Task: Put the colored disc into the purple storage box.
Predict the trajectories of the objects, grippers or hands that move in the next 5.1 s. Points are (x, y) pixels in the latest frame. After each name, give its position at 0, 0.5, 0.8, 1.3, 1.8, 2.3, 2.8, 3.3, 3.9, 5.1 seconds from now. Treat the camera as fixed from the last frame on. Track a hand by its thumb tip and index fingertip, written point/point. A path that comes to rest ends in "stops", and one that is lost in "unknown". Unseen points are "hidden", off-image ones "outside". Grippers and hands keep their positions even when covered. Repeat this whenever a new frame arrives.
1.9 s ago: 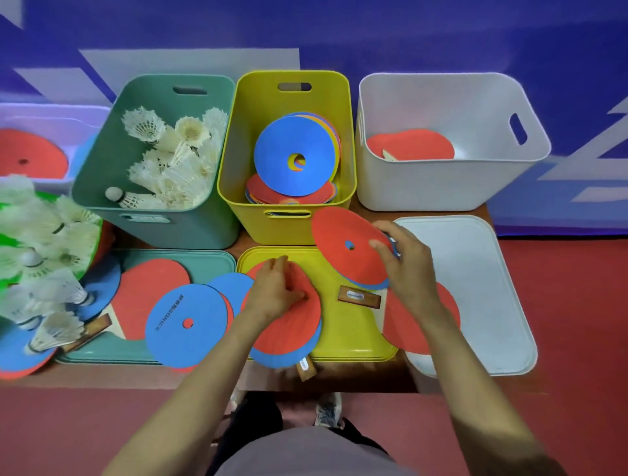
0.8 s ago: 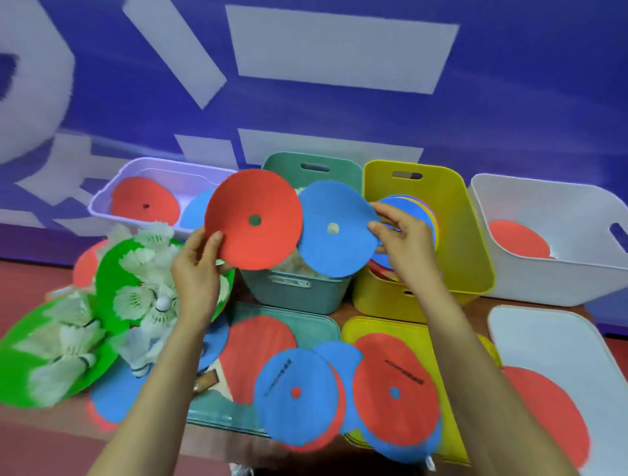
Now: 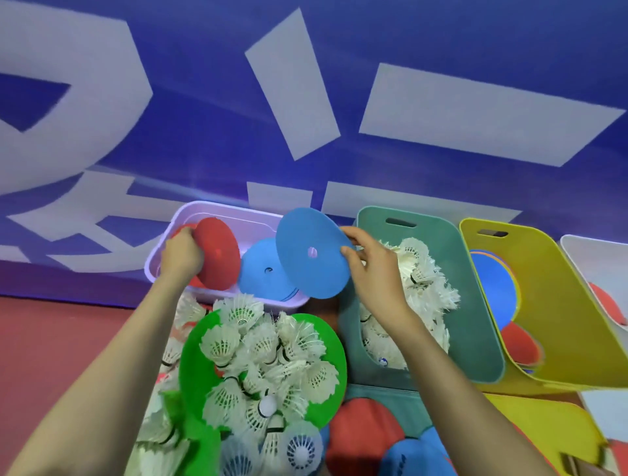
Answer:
plain red disc: (214, 253) (214, 267) (207, 256) (207, 256) (207, 256) (207, 256) (207, 256) (207, 256) (207, 256) hidden
plain blue disc: (313, 252) (266, 271) (272, 268) (272, 268) (272, 268) (272, 268) (272, 268) (272, 268) hidden hidden
red disc with black lettering: outside outside outside outside outside (536, 471) (584, 396) (434, 293) (298, 256) (206, 261)
blue disc with black lettering: outside outside outside outside outside outside outside (445, 362) (306, 301) (261, 273)
left hand: (188, 247)/(191, 231) (206, 269)/(211, 255) (261, 280)/(261, 261) (477, 412)/(495, 393) outside/(481, 453) outside/(474, 439) (549, 438)/(546, 414) (381, 347)/(378, 310) (264, 241)/(259, 234) (182, 248)/(199, 237)
right hand: (347, 247)/(336, 230) (291, 252)/(293, 227) (306, 276)/(301, 256) (554, 402)/(542, 374) outside/(559, 462) outside/(592, 471) outside (480, 306)/(497, 301) (341, 276)/(341, 240) (287, 257)/(277, 242)

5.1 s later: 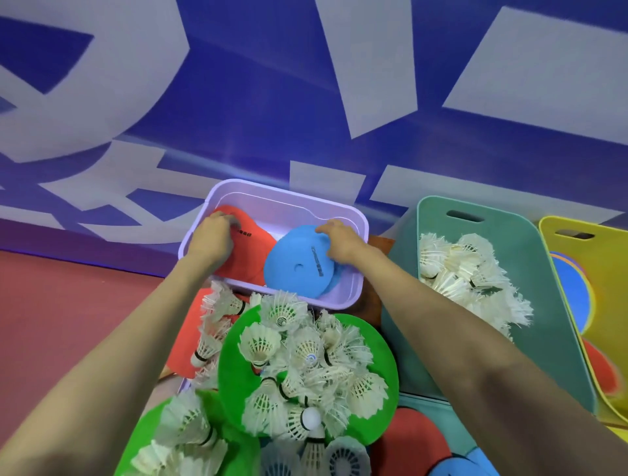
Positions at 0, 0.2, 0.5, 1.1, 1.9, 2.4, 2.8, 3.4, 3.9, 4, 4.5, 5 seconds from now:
blue disc with black lettering: (299, 264) (301, 264) (301, 263) (318, 264) (318, 264) (318, 264) (318, 264) (318, 264) (318, 264) (318, 264) hidden hidden
blue disc with black lettering: (456, 468) (456, 468) (456, 468) (456, 468) (456, 468) outside outside (505, 352) (369, 268) (378, 252) (305, 259) (308, 263)
red disc with black lettering: outside outside outside outside outside outside outside (529, 302) (309, 245) (272, 235) (243, 241) (240, 247)
left hand: (216, 233)/(234, 221) (216, 235)/(241, 222) (214, 232)/(237, 220) (340, 276)/(343, 254) outside/(492, 453) outside outside (460, 358)/(471, 346) (269, 235)/(288, 238) (235, 220)/(243, 214) (220, 216)/(229, 202) (235, 232)/(235, 215)
right hand: (330, 249)/(318, 230) (323, 256)/(315, 234) (325, 267)/(320, 242) (394, 293)/(388, 262) outside outside outside (552, 358)/(567, 309) (425, 259)/(427, 228) (414, 238)/(411, 213) (332, 234)/(324, 215) (328, 248)/(319, 224)

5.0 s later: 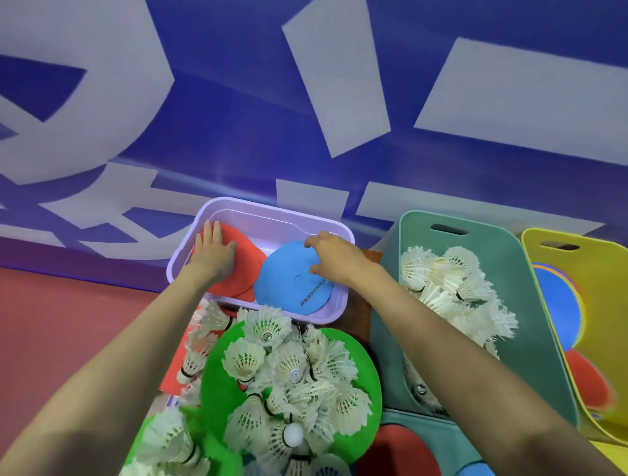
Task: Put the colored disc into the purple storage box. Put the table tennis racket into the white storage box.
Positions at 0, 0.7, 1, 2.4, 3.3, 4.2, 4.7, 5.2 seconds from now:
blue disc with black lettering: (294, 278) (316, 294) (316, 294) (316, 294) (316, 294) hidden hidden hidden
red disc with black lettering: (231, 263) (220, 247) stops
plain blue disc: (476, 470) (476, 470) (476, 470) outside (300, 254) (297, 276) stops
left hand: (224, 248)/(226, 232) (466, 441)/(471, 420) outside outside (266, 275)/(260, 241) (348, 322)/(345, 292) outside outside
right hand: (313, 263)/(306, 239) (532, 434)/(522, 396) outside outside (347, 250)/(334, 222) (371, 311)/(366, 265) outside outside

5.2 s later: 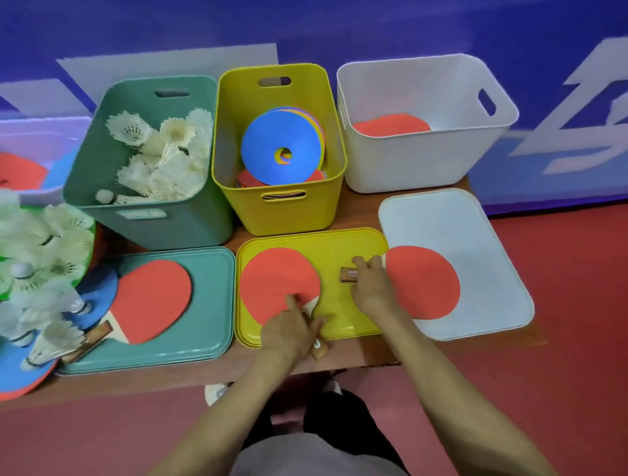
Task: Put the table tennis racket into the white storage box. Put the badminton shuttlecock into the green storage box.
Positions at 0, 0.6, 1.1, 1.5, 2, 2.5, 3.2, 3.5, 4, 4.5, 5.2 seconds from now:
red table tennis racket: (281, 287) (278, 282) (282, 273) (300, 263) (405, 215) (396, 95) (390, 85) (403, 100) (394, 128) (392, 122) (392, 122)
red table tennis racket: (420, 282) (411, 273) (405, 271) (419, 237) (486, 126) (461, 95) (399, 131) (406, 133) (411, 140) (408, 137) (404, 132)
left hand: (325, 310)/(291, 297) (322, 322)/(286, 314) (332, 297)/(314, 293) (335, 286)/(317, 278) (430, 290)/(415, 267) (414, 163)/(397, 145) (382, 107)/(366, 92) (393, 126)/(384, 109) (375, 141)/(364, 133) (400, 108)/(387, 93) (113, 178)/(111, 164)
right hand: (359, 282)/(355, 261) (361, 303)/(358, 295) (354, 310)/(383, 292) (414, 266)/(419, 260) (494, 207)/(510, 182) (479, 119)/(467, 114) (435, 141)/(440, 128) (446, 142)/(454, 127) (448, 148)/(451, 140) (427, 100)/(421, 69) (144, 175)/(132, 145)

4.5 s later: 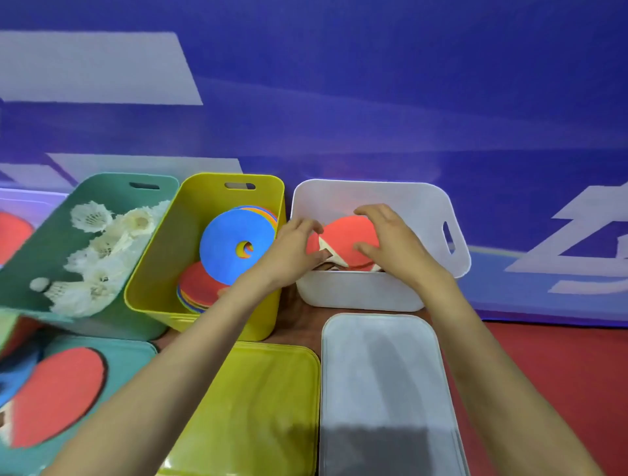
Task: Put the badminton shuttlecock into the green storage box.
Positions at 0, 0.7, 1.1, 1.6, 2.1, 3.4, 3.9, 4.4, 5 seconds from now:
white feather shuttlecock: outside outside outside outside outside (68, 256) stops
white feather shuttlecock: hidden (5, 334) (5, 334) (5, 334) (18, 338) (108, 271) (129, 295) stops
white feather shuttlecock: hidden (12, 298) (12, 298) (12, 298) (12, 298) (12, 298) (12, 298) outside (55, 223)
left hand: (327, 249)/(320, 229) (1, 298)/(7, 282) outside outside outside (18, 267)/(24, 243) outside outside outside
right hand: (357, 245)/(356, 212) (32, 299)/(32, 266) outside outside outside (34, 270)/(47, 255) outside outside (28, 238)/(39, 242)

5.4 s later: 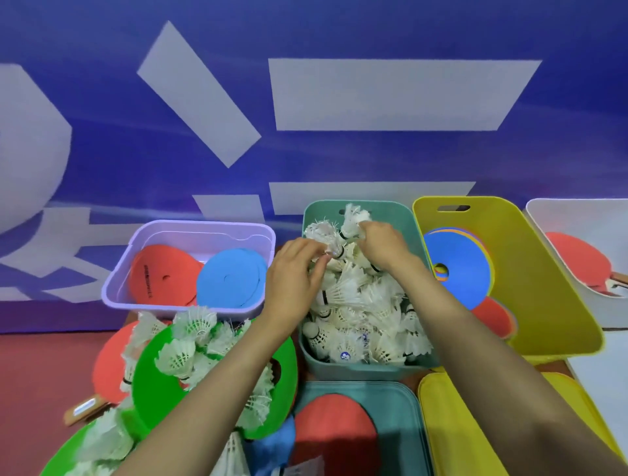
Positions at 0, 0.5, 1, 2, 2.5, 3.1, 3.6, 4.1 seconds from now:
white feather shuttlecock: (324, 238) (360, 210) (371, 234) (340, 233) stops
white feather shuttlecock: (353, 222) (374, 240) (381, 255) (372, 235) stops
white feather shuttlecock: (255, 402) (255, 402) (255, 402) (252, 386) (254, 377) (315, 292) (340, 250) (335, 261)
white plastic shuttlecock: (302, 468) hidden hidden outside (294, 451) (388, 319) (378, 244) (368, 251)
left hand: (327, 254)/(325, 253) (360, 221)/(361, 221) (372, 235)/(376, 230) (236, 430)/(246, 394) (242, 405)/(245, 401) (316, 320)/(307, 317) (334, 256)/(333, 261) (327, 269)/(327, 275)
right hand: (366, 235)/(363, 230) (382, 237)/(381, 226) (386, 246)/(381, 232) (300, 457)/(323, 420) (306, 437)/(298, 419) (403, 305)/(403, 281) (388, 241)/(381, 239) (381, 259)/(368, 257)

